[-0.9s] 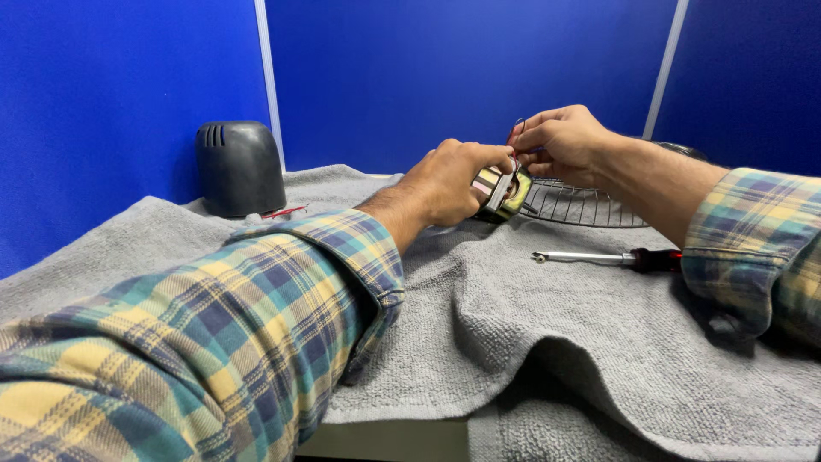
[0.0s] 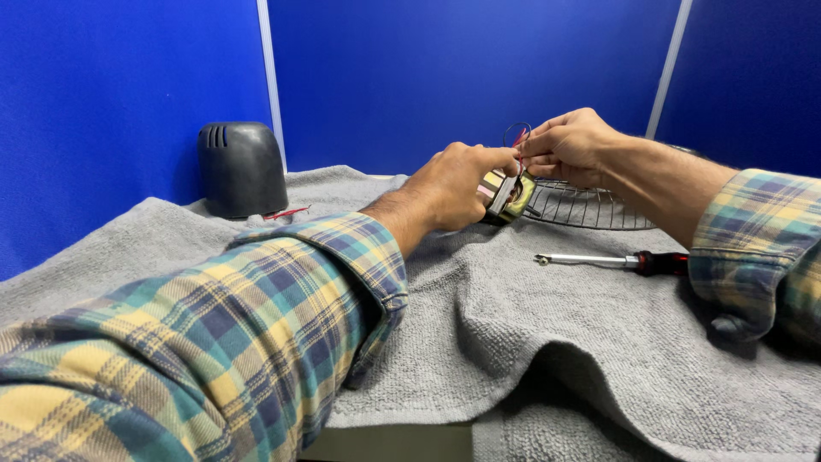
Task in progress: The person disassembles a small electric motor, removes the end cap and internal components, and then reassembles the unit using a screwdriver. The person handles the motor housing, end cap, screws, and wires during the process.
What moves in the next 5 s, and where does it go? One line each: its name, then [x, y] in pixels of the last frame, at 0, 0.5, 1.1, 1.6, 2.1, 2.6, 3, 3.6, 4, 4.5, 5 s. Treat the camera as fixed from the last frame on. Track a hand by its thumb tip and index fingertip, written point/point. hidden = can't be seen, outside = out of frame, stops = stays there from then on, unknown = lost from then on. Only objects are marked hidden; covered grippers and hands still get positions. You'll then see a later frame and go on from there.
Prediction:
small metal electric motor with wires: [504, 194] [508, 190] [513, 194] [502, 192] [490, 190] [479, 188] [481, 190] [484, 186] [489, 194] [486, 190] [482, 186]
left hand: [489, 204]/[516, 175] [481, 214]/[513, 196] [496, 203]/[509, 194] [512, 207]/[523, 190] [524, 190]/[528, 175] [463, 174]/[477, 162] [460, 175]/[476, 171] [488, 170]/[480, 144] [483, 178]/[476, 169] [484, 179]/[470, 167] [501, 176]/[470, 181]
right hand: [524, 145]/[522, 149] [519, 140]/[519, 144] [516, 141]/[516, 140] [519, 135]/[514, 140] [518, 137]/[511, 141] [495, 195]/[478, 151] [500, 189]/[487, 155] [498, 189]/[492, 164] [488, 171]/[493, 173] [492, 178]/[499, 174] [489, 177]/[502, 171]

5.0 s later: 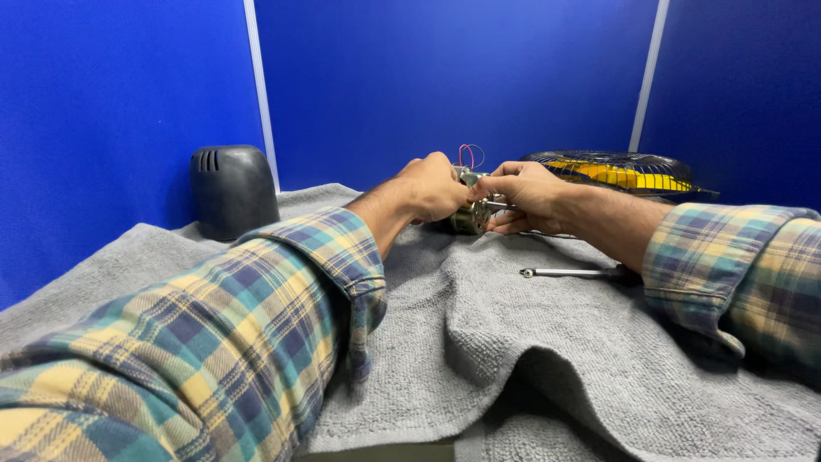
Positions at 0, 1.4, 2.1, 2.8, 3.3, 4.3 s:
small metal electric motor with wires: [467, 203] [474, 206] [483, 202] [487, 200] [488, 202] [511, 207]
left hand: [484, 193]/[455, 198] [470, 204]/[455, 196] [476, 210]/[463, 194] [478, 210]/[465, 195] [478, 196]/[466, 189] [495, 230]/[488, 230]
right hand: [474, 194]/[487, 187] [478, 197]/[486, 191] [490, 161]/[495, 160] [493, 162]/[493, 154] [496, 163]/[501, 155] [540, 165]/[543, 163]

